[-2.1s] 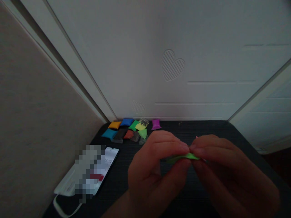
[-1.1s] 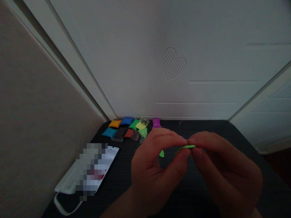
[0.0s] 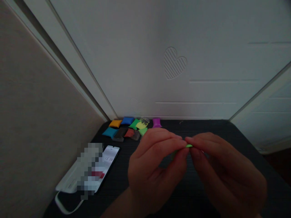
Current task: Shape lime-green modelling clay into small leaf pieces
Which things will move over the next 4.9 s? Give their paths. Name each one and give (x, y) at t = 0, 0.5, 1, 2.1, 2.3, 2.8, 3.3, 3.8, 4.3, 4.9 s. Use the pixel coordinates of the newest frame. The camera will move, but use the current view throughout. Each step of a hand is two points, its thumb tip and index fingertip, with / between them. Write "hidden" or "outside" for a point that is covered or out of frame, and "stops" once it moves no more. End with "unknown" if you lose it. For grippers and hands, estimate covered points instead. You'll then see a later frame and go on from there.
larger lime-green clay leaf: (189, 146) (188, 147) (189, 146) (188, 144) (189, 145) (194, 145) (191, 146) (193, 153) (193, 155) (190, 144)
left hand: (183, 152)/(189, 147) (183, 153)/(188, 147) (185, 153)/(190, 144) (181, 153)/(186, 141) (181, 152)/(186, 142) (179, 151)/(184, 137) (180, 152)/(185, 139) (177, 157)/(189, 147) (178, 155)/(190, 147) (179, 151)/(183, 141)
right hand: (192, 156)/(189, 143) (190, 156)/(189, 142) (193, 154)/(193, 146) (191, 151)/(191, 142) (190, 151)/(191, 139) (189, 153)/(191, 139) (191, 152)/(193, 141) (194, 157)/(196, 147) (198, 159)/(198, 150) (192, 152)/(189, 146)

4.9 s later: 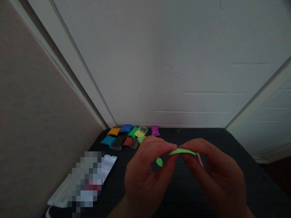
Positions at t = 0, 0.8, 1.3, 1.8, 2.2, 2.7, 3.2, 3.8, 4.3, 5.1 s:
larger lime-green clay leaf: (182, 151) (182, 153) (178, 153) (181, 149) (181, 148) (182, 148) (183, 148) (184, 147) (184, 145) (185, 147)
left hand: (173, 159)/(174, 149) (173, 160)/(166, 143) (173, 159)/(167, 141) (174, 157)/(160, 133) (172, 156)/(159, 133) (172, 157)/(160, 136) (170, 155)/(158, 137) (171, 155)/(157, 132) (169, 156)/(157, 131) (175, 160)/(172, 138)
right hand: (184, 159)/(181, 153) (185, 162)/(183, 152) (184, 161)/(182, 146) (186, 157)/(184, 148) (187, 158)/(184, 149) (188, 156)/(186, 147) (187, 156)/(186, 147) (188, 154)/(188, 143) (190, 151)/(192, 137) (188, 148)/(188, 136)

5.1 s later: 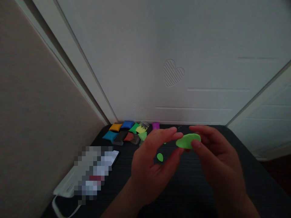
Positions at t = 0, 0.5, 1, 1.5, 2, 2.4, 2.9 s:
larger lime-green clay leaf: (188, 141) (189, 141) (188, 143) (186, 142) (184, 141) (182, 141) (180, 141)
left hand: (178, 153)/(176, 131) (174, 148)/(169, 126) (173, 146)/(164, 125) (175, 147)/(166, 124) (175, 147)/(168, 126) stops
right hand: (191, 142)/(191, 130) (187, 145)/(188, 138) (184, 147)/(185, 139) (183, 148)/(184, 140) (182, 148)/(181, 139) (181, 149)/(180, 139) (181, 149)/(179, 139)

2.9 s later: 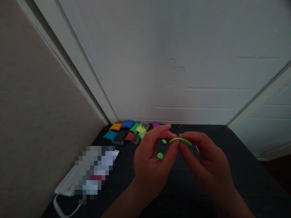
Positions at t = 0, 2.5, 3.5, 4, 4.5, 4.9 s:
larger lime-green clay leaf: (181, 140) hidden (179, 156) stops
left hand: (175, 146)/(169, 127) (199, 192)/(210, 190) (160, 157)/(162, 152) stops
right hand: (181, 149)/(179, 139) (181, 156)/(181, 157) (178, 156)/(178, 157) stops

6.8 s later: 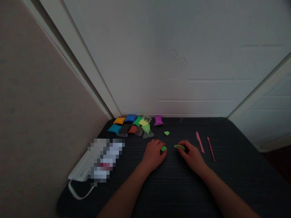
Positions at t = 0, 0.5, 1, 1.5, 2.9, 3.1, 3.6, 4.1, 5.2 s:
larger lime-green clay leaf: (179, 147) (180, 146) (178, 147) (178, 148) (176, 147) (176, 148) (177, 148) (175, 149) (173, 146)
smaller lime-green clay leaf: (164, 148) (164, 147) (162, 144) hidden (162, 143) stops
left hand: (166, 150)/(166, 146) (164, 147)/(165, 144) (162, 143)/(164, 139) (173, 152)/(174, 147) (172, 150)/(173, 151) (175, 154)/(174, 144) (174, 153)/(175, 145) (173, 151)/(174, 147) (171, 148)/(172, 147)
right hand: (180, 147)/(179, 147) (181, 147)/(179, 147) (179, 148)/(177, 147) (179, 149)/(178, 150) (177, 150)/(176, 153) (178, 149)/(177, 154) (179, 149)/(179, 155) (177, 151)/(176, 154) (177, 150)/(174, 146)

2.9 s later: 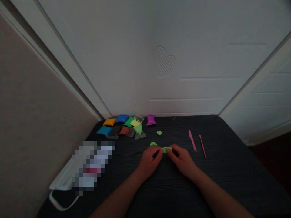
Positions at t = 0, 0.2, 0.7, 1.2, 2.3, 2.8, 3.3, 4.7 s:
larger lime-green clay leaf: (167, 149) (166, 150) (168, 150) (166, 150) (164, 148) (170, 146) (170, 147) (172, 152)
left hand: (162, 152)/(164, 153) (165, 156)/(165, 146) (165, 155)/(166, 147) (164, 153)/(165, 149) (161, 150)/(162, 149) (169, 148)/(169, 147) (167, 149)/(168, 148) (171, 155)/(170, 155)
right hand: (167, 151)/(167, 155) (169, 150)/(168, 156) (169, 150)/(170, 157) (167, 152)/(167, 156) (168, 151)/(165, 148) (172, 149)/(170, 146) (176, 148)/(171, 144) (173, 153)/(173, 155)

